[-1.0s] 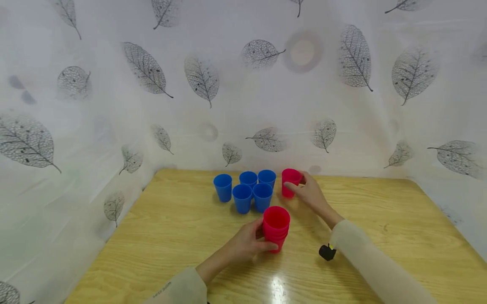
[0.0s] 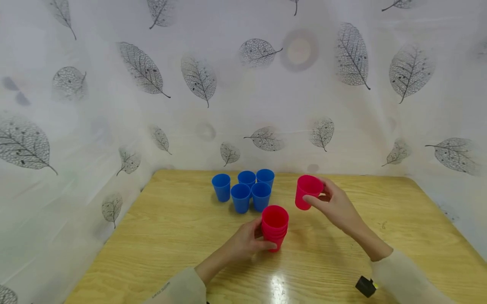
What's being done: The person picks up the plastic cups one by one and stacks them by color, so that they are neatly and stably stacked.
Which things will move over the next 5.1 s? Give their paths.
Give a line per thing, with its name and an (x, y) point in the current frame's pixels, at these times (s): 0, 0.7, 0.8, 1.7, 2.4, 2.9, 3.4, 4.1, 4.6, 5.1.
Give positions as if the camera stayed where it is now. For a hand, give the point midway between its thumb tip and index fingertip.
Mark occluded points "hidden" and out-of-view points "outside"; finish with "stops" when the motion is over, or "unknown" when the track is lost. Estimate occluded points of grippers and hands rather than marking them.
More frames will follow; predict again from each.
red plastic cup: (307, 192) (308, 193) (307, 192) (282, 193) (278, 201) (280, 204) (279, 207) (273, 216) (261, 218) (246, 218)
stack of red plastic cups: (274, 229) (275, 229) (275, 229) (274, 231) (274, 234) (274, 235) (274, 235) (272, 235) (261, 236) (248, 237)
left hand: (276, 232) (277, 231) (277, 231) (277, 232) (277, 232) (276, 233) (276, 232) (276, 232) (264, 236) (250, 237)
right hand: (306, 189) (306, 191) (306, 191) (280, 192) (276, 199) (277, 202) (276, 205) (289, 201) (294, 198) (294, 200)

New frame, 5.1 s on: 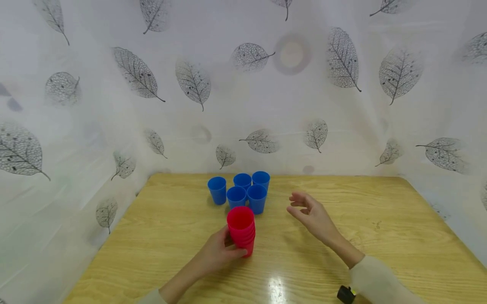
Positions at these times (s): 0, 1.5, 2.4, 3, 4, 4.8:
red plastic cup: (241, 220) (194, 200) (180, 183) stops
stack of red plastic cups: (243, 239) (199, 217) (185, 199) stops
left hand: (246, 240) (200, 219) (185, 203) (187, 212) (228, 200) (234, 195)
right hand: (289, 201) (279, 196) (277, 196) (272, 196) (259, 196) (255, 196)

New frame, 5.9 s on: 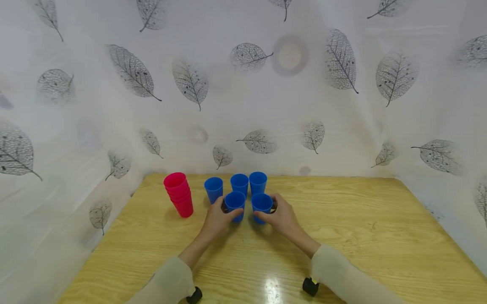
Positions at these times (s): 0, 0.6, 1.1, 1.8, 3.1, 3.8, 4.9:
blue plastic cup: (235, 206) (239, 211) (243, 217) (249, 221) (257, 224) (257, 217) (273, 221)
blue plastic cup: (262, 208) (268, 215) (274, 222) (282, 231) (280, 251) stops
left hand: (235, 202) (240, 207) (245, 213) (251, 217) (259, 219) (260, 212) (277, 215)
right hand: (260, 207) (266, 215) (270, 222) (278, 231) (275, 254) stops

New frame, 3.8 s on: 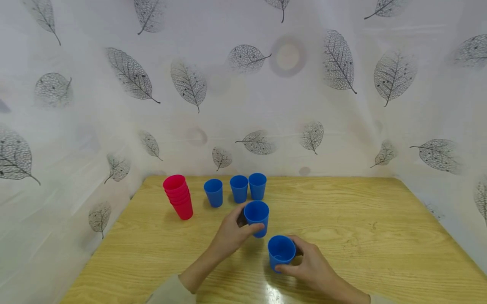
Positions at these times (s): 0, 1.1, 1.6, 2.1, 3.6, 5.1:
blue plastic cup: (256, 219) (272, 222) (282, 231) (283, 235) (283, 246) (283, 246)
left hand: (260, 213) (276, 216) (285, 227) (287, 231) (274, 228) (212, 203)

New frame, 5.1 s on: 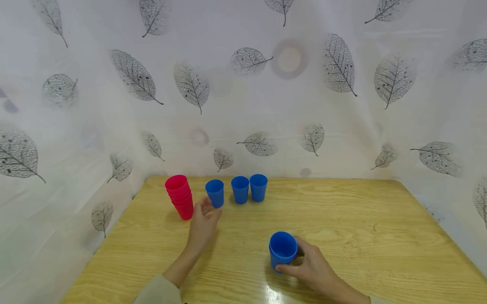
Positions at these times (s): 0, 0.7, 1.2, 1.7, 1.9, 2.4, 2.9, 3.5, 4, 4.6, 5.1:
blue plastic cup: (215, 193) (215, 192) (215, 192) (215, 192) (215, 194) (218, 203) (231, 213) (241, 219) (249, 220) (267, 217) (284, 225)
left hand: (213, 203) (211, 192) (213, 189) (215, 188) (215, 189) (218, 197) (233, 206) (244, 212) (254, 213) (272, 210) (288, 217)

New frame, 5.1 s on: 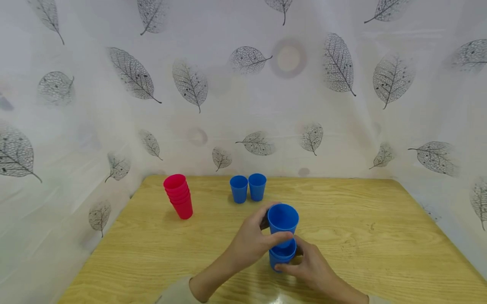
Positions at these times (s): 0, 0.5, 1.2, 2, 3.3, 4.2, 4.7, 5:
blue plastic cup: (283, 225) (284, 230) (284, 235) (282, 242) stops
left hand: (287, 217) (288, 222) (287, 229) (279, 224) (239, 201) (227, 188) (232, 185) (236, 185)

